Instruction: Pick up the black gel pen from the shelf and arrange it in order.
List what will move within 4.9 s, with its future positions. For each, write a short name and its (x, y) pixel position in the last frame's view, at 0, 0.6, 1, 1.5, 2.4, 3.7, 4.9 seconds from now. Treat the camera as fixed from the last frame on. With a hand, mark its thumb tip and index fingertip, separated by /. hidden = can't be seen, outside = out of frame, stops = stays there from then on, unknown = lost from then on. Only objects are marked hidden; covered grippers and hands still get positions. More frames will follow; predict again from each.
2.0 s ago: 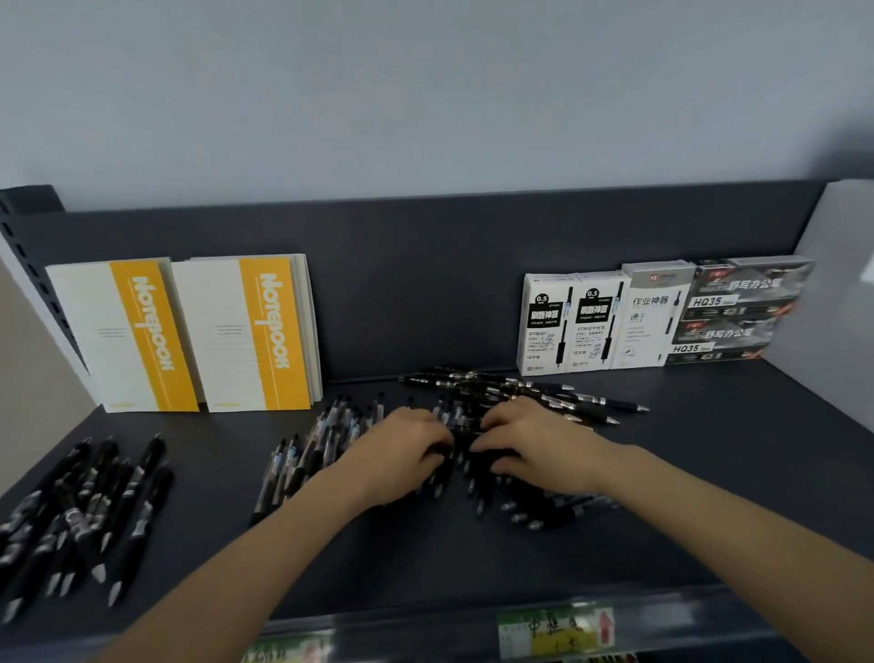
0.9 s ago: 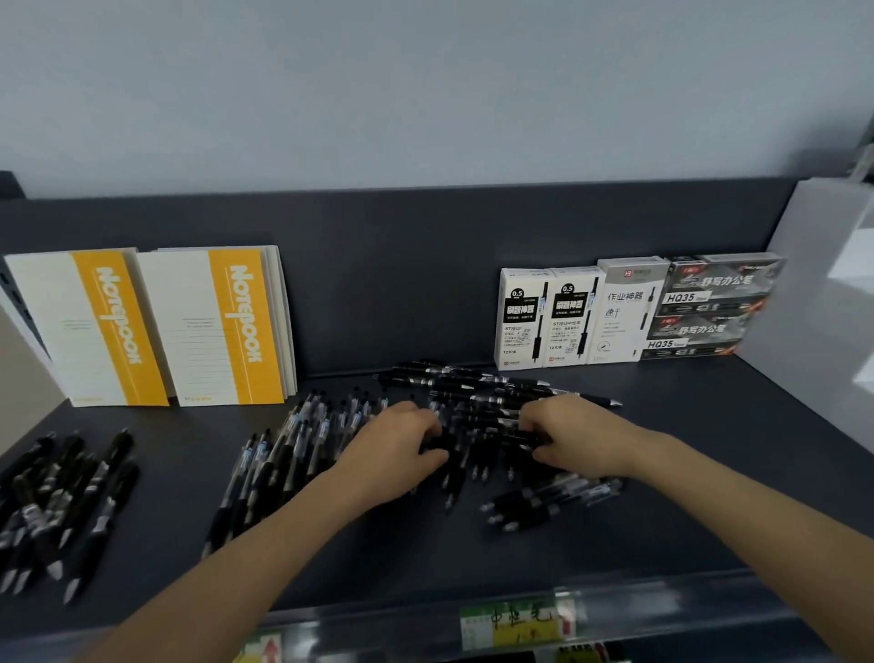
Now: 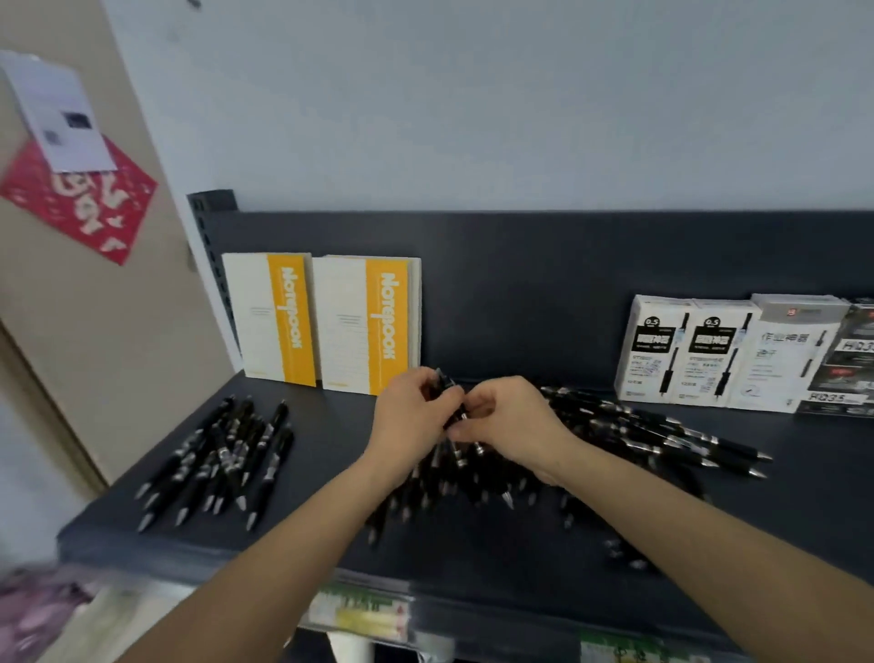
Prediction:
pair of black gel pens: (468, 435) (243, 442) hidden hidden hidden hidden hidden
bunch of black gel pens: (621, 420) (621, 420) (621, 420) (621, 420) (548, 401) (522, 448) (310, 426)
left hand: (456, 387)/(443, 405) (246, 392)/(229, 400) (274, 406)/(260, 396) (379, 402)/(377, 385) (480, 397)/(478, 378) (415, 407)/(424, 397) (268, 410)/(279, 387)
right hand: (444, 435)/(461, 426) (342, 430)/(339, 425) (361, 428)/(359, 418) (422, 439)/(411, 433) (555, 392)/(573, 402) (517, 468)/(514, 446) (285, 416)/(294, 417)

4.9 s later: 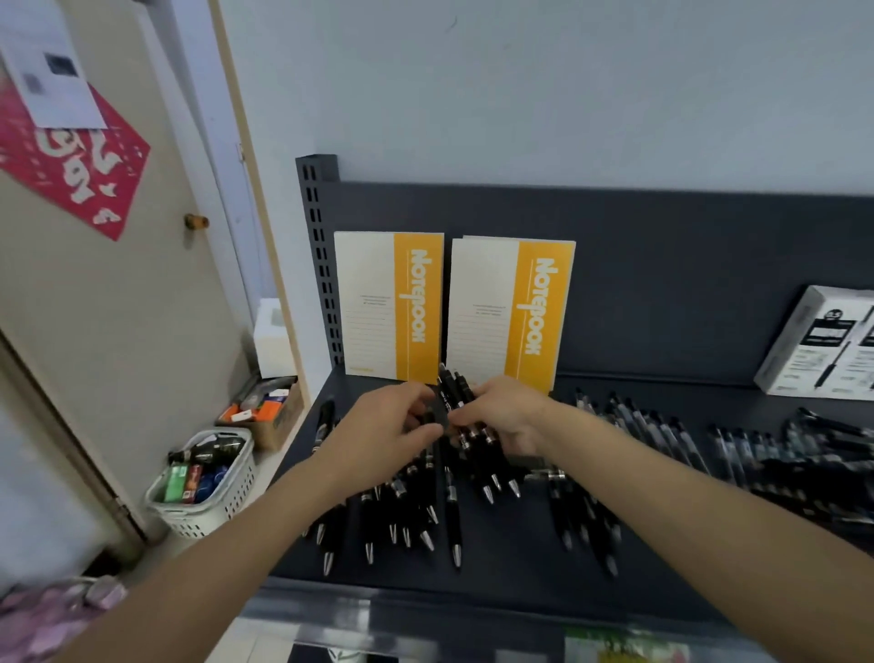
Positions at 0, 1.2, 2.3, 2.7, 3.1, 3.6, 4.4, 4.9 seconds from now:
black gel pen: (553, 474) (551, 461) (439, 486) (461, 485) (451, 488) (451, 486) hidden hidden
left hand: (443, 420)/(441, 391) (454, 485)/(461, 461) (399, 471)/(384, 412) (411, 477)/(389, 405) (417, 477)/(388, 409) (410, 471)/(378, 404) (470, 459)/(451, 382) (725, 469)/(702, 421)
right hand: (448, 424)/(451, 425) (560, 467)/(564, 476) (424, 480)/(439, 484) (435, 483)/(431, 447) (446, 487)/(448, 475) (441, 475)/(449, 452) (504, 447)/(510, 401) (821, 483)/(815, 461)

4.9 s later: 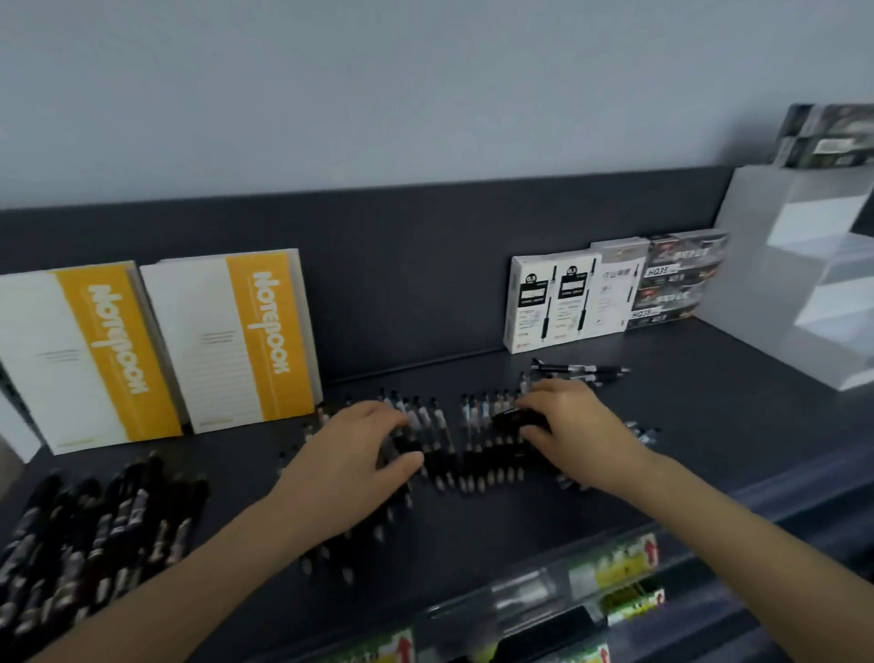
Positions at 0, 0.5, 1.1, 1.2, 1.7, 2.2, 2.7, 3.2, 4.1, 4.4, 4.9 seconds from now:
pair of black gel pens: hidden (550, 400) (549, 406) (556, 407) (544, 406) (521, 394) (500, 367) (518, 381) hidden hidden hidden
black gel pen: (572, 440) (572, 440) (572, 440) (572, 440) (572, 440) (586, 412) (576, 383) (536, 389) hidden hidden hidden
pair of black gel pens: (580, 372) (585, 376) (591, 383) (600, 384) (626, 389) stops
left hand: (428, 445)/(420, 403) (517, 418)/(514, 404) (523, 413)/(520, 393) (535, 415)/(529, 395) (523, 412)/(514, 403) (505, 401)/(497, 403) (480, 389)/(484, 400) (511, 405)/(503, 412) (42, 564)/(53, 537) (121, 520)/(64, 536) (187, 509)/(121, 475)
right hand: (520, 426)/(521, 407) (614, 382)/(594, 368) (616, 395)/(600, 380) (623, 397)/(610, 384) (629, 430)/(613, 420) (629, 380)/(627, 385) (616, 366)/(619, 364) (568, 376)/(555, 373) (319, 459)/(299, 429) (333, 465)/(313, 440) (368, 452)/(351, 430)

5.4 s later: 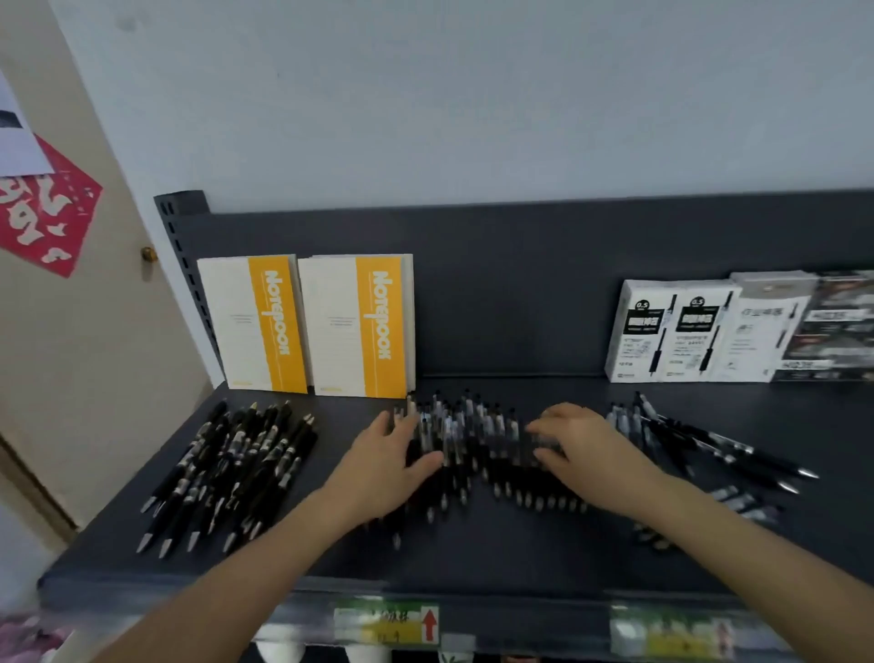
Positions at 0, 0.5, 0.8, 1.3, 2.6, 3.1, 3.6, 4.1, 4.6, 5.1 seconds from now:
pair of black gel pens: (737, 455) (737, 455) (712, 430) (745, 443) (471, 402) hidden hidden hidden hidden hidden
bunch of clear-barrel gel pens: (717, 515) (717, 515) (717, 515) (751, 515) (700, 489) (700, 489) (700, 489) (702, 502) (705, 513) (707, 522)
left hand: (442, 452)/(415, 407) (514, 459)/(484, 403) (552, 444)/(504, 385) (720, 534)/(684, 493) (444, 364)/(434, 385) (272, 418)/(270, 432) (291, 419)/(274, 405) (527, 467)/(525, 419) (586, 485)/(575, 430) (630, 488)/(626, 458)
right hand: (532, 446)/(520, 423) (595, 465)/(582, 431) (712, 453)/(716, 449) (756, 464)/(757, 461) (532, 419)/(532, 399) (466, 429)/(463, 414) (461, 427)/(456, 411) (589, 465)/(583, 434) (654, 484)/(629, 458) (763, 512)/(746, 484)

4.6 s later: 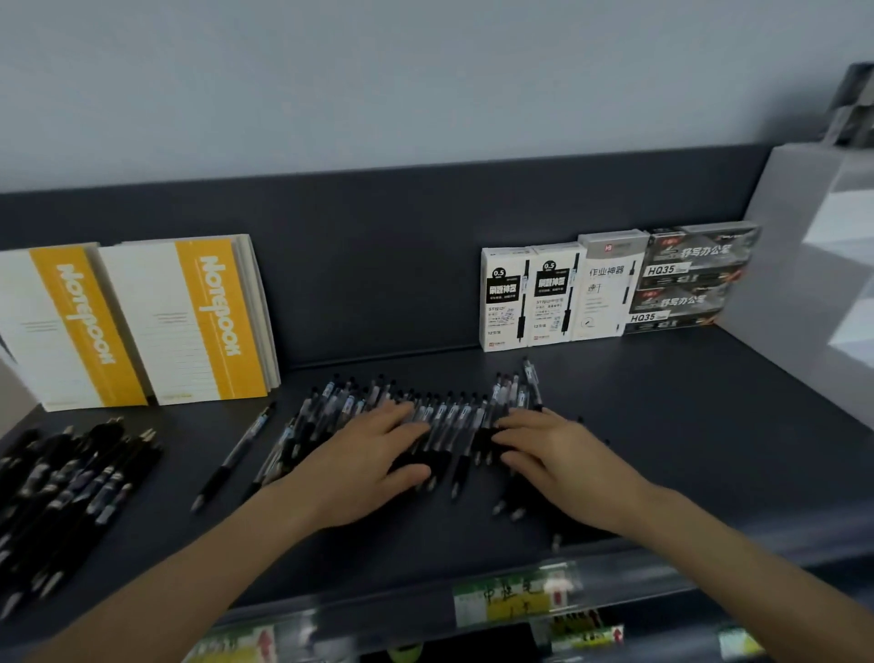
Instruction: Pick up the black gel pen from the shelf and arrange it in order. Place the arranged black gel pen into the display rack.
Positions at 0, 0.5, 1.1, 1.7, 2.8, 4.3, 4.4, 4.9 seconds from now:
bunch of clear-barrel gel pens: (548, 471) (557, 479) (538, 475) (524, 467) stops
left hand: (432, 465)/(433, 407) (479, 460)/(481, 429) (471, 474)/(467, 442) (300, 459)/(302, 442) (11, 489)/outside (10, 485)/outside (8, 493)/outside outside
right hand: (502, 452)/(484, 428) (599, 461)/(587, 436) (557, 466)/(544, 445) (411, 457)/(394, 439) (83, 503)/(117, 459) (97, 512)/(116, 475) (97, 514)/(115, 475) (53, 480)/(58, 466)

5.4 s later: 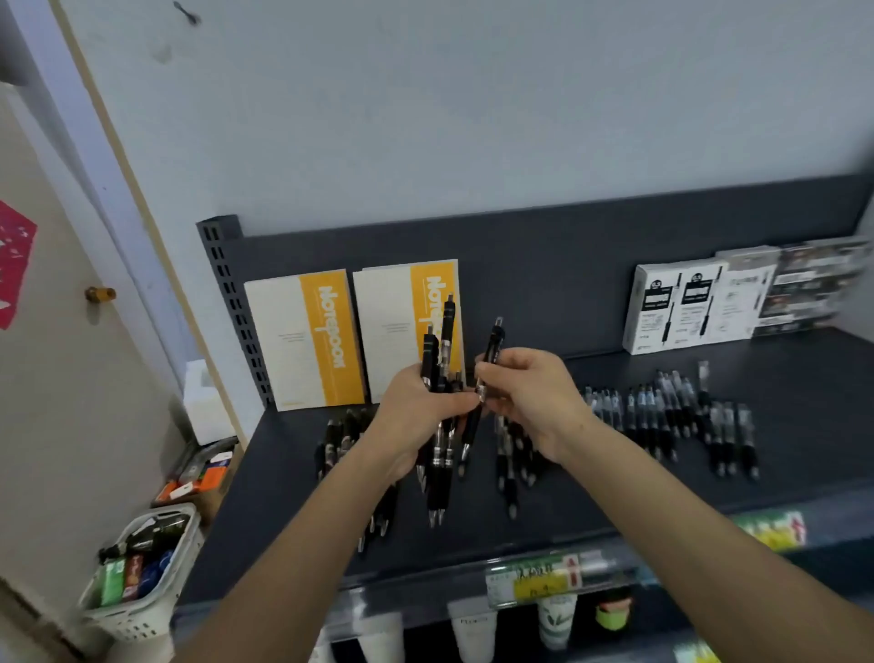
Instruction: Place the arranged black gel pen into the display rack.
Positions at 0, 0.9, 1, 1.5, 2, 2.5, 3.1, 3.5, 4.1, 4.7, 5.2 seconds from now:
handful of black gel pens: (437, 417) (793, 351) (840, 338) outside outside outside outside outside outside outside outside
black gel pen: (481, 390) outside outside outside outside outside outside stops
black gel pen: (445, 358) (778, 291) (825, 282) outside outside outside outside outside outside outside outside
left hand: (477, 399)/(478, 374) (827, 328)/(800, 327) (871, 320)/(843, 316) outside outside outside outside outside outside outside outside
right hand: (477, 365)/(478, 375) (873, 323)/outside outside outside outside outside outside outside outside outside outside

